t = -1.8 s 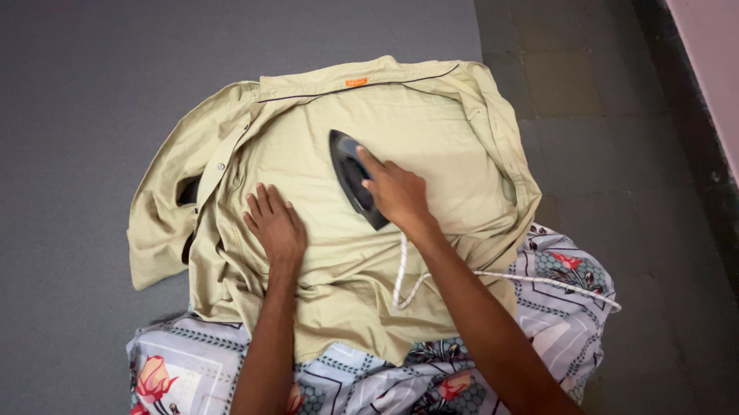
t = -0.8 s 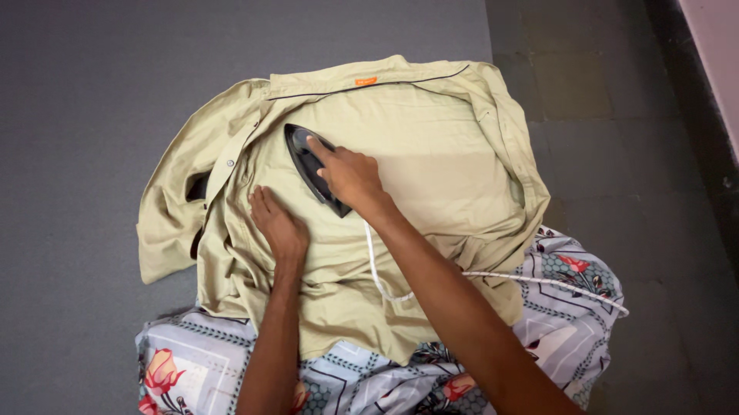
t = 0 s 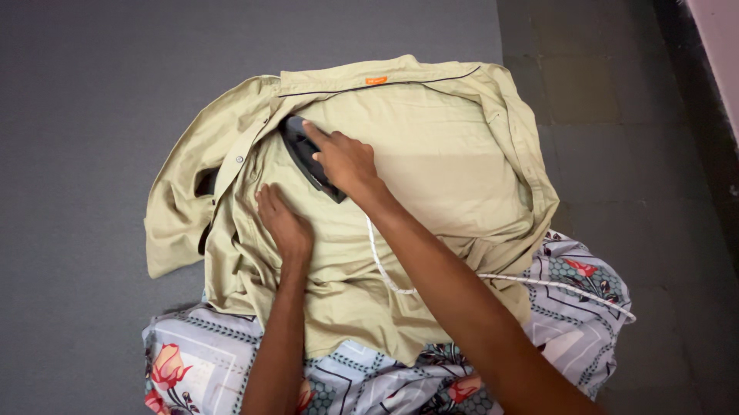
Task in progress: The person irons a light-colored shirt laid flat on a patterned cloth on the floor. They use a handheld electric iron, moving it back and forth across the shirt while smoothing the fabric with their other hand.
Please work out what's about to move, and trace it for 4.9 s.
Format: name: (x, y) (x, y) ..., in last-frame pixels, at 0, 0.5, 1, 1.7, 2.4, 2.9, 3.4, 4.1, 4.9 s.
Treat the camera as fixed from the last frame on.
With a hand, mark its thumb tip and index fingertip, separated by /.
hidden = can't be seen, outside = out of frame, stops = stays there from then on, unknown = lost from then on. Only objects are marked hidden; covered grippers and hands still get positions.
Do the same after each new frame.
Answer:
black electric iron with white cord: (311, 158) (346, 137) (381, 141) (432, 136) (464, 138) (481, 160) (468, 184) (437, 187) (387, 187)
left hand: (289, 216)/(272, 186) (296, 204)/(276, 187) (310, 202)/(284, 183) stops
right hand: (317, 157)/(309, 122) (347, 135)/(350, 99) (386, 142)/(391, 104) (437, 137)/(449, 103) (468, 139)/(484, 105) (488, 162)/(502, 129) (475, 190)/(485, 155) (447, 194)/(452, 157) (393, 193)/(395, 156)

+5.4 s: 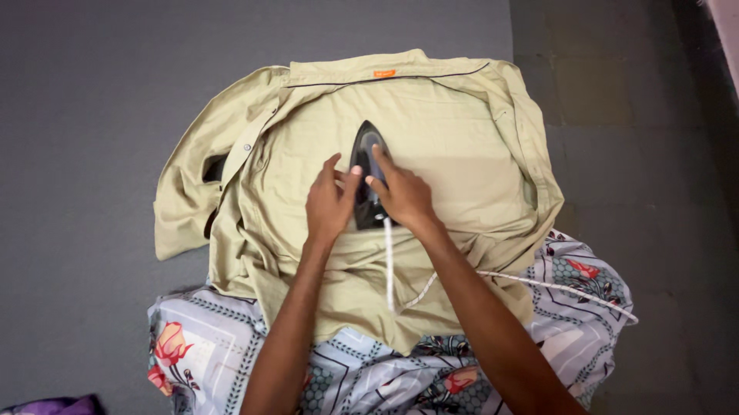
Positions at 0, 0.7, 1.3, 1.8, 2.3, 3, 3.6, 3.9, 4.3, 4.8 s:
black electric iron with white cord: (371, 176) (327, 196) (300, 157) (298, 171) (305, 175) (314, 153) (326, 160) (322, 139) (325, 184) (302, 153)
left hand: (356, 171)/(339, 157) (323, 189)/(311, 159) (294, 150)/(278, 121) (288, 160)/(273, 131) (300, 173)/(282, 138) (308, 145)/(294, 113) (320, 150)/(307, 119) (317, 128)/(303, 97) (321, 178)/(306, 144) (293, 144)/(276, 111)
right hand: (369, 181)/(376, 145) (458, 166)/(480, 146) stops

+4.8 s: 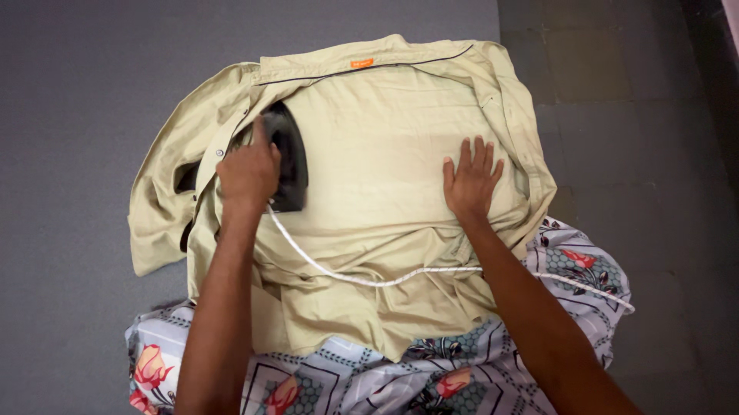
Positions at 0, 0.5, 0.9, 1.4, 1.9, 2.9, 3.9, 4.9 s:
black electric iron with white cord: (284, 157) (295, 201) (299, 176) (307, 168) (328, 182) (330, 138) stops
light khaki button-up shirt: (359, 195) (359, 195) (359, 195) (359, 195) (359, 195) (362, 185) (369, 165) (357, 189)
left hand: (274, 148)/(255, 116) (287, 198)/(263, 166) (290, 167)/(266, 136) (303, 160)/(275, 129) (327, 172)/(304, 143) (308, 117)/(296, 96) (292, 79)/(278, 66) (311, 265)/(301, 245)
right hand: (447, 161)/(467, 140) (447, 160)/(468, 139) (447, 161)/(468, 140) (448, 161)/(468, 140) (448, 162)/(468, 141) (423, 110)/(440, 83) (420, 69)/(437, 42) (469, 233)/(478, 210)

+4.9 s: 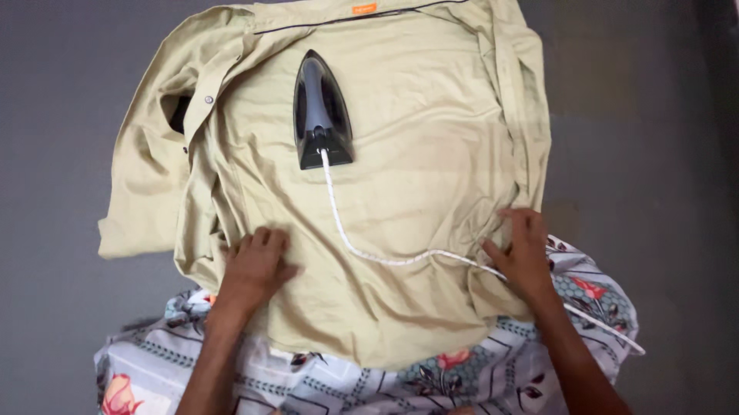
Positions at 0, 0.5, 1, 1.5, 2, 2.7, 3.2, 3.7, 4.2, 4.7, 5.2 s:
black electric iron with white cord: (321, 113) (321, 113) (321, 113) (321, 113) (328, 113) (297, 129) (296, 202) (297, 186) (284, 165) (302, 166) (287, 184)
left hand: (294, 269)/(282, 243) (317, 292)/(327, 280) (357, 337)/(361, 322) (328, 246)/(298, 190) (301, 227)/(259, 185) (261, 211)/(248, 186) (238, 210)/(230, 186) (238, 219)/(221, 196) (239, 214)/(227, 211) (222, 203)/(209, 198) (220, 178)/(214, 177)
right hand: (490, 243)/(505, 216) (512, 247)/(512, 233) (434, 344)/(434, 324) (381, 197)/(386, 182) (315, 141)/(331, 95) (303, 154)/(306, 104) (294, 241)/(298, 189) (298, 221)/(299, 170) (290, 195)/(290, 151) (317, 193)/(317, 148) (303, 217)/(300, 169)

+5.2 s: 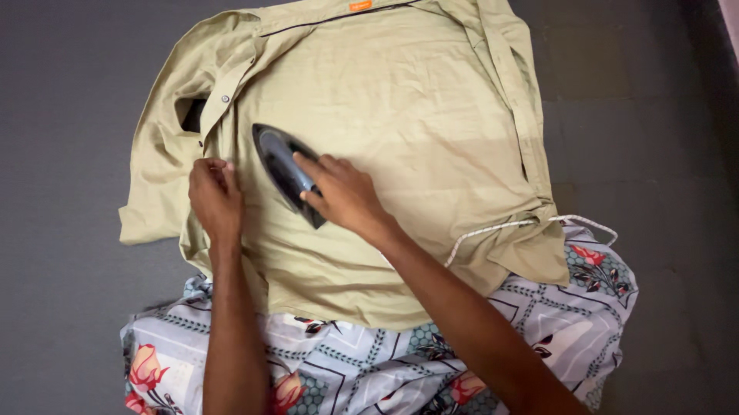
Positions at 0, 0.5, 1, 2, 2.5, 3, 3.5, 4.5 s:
black electric iron with white cord: (290, 174) (309, 206) (312, 204) (334, 194) (432, 127) (428, 116) (459, 86) (491, 88)
left hand: (226, 167)/(221, 168) (299, 184)/(274, 168) (302, 183)/(283, 163) (287, 179)/(284, 155) (308, 182)/(280, 149) (331, 203)/(294, 147) (334, 203)/(298, 147) (337, 196)/(301, 147)
right hand: (306, 197)/(299, 152) (385, 181)/(386, 163) (462, 154)/(478, 125) (312, 213)/(333, 159) (432, 132)/(454, 95) (441, 114)/(450, 79) (470, 82)/(483, 48) (502, 79)/(517, 48)

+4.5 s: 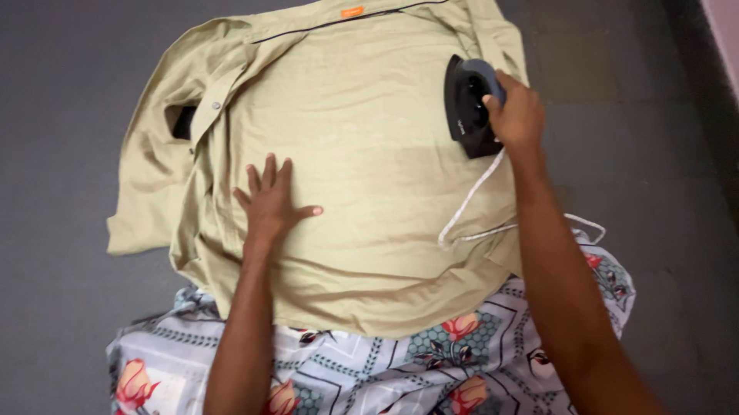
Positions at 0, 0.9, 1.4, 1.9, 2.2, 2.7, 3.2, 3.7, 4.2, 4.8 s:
black electric iron with white cord: (475, 106) (463, 125) (460, 114) (450, 154) (439, 108) (419, 166) (431, 112) (405, 135) (416, 123) (384, 134)
right hand: (484, 98)/(498, 69) (474, 124)/(484, 91) (470, 108)/(483, 79) (464, 152)/(472, 120) (450, 101)/(461, 72) (428, 163)/(437, 131) (438, 106)/(449, 77) (418, 129)/(426, 99) (421, 117)/(431, 87) (389, 128)/(396, 98)

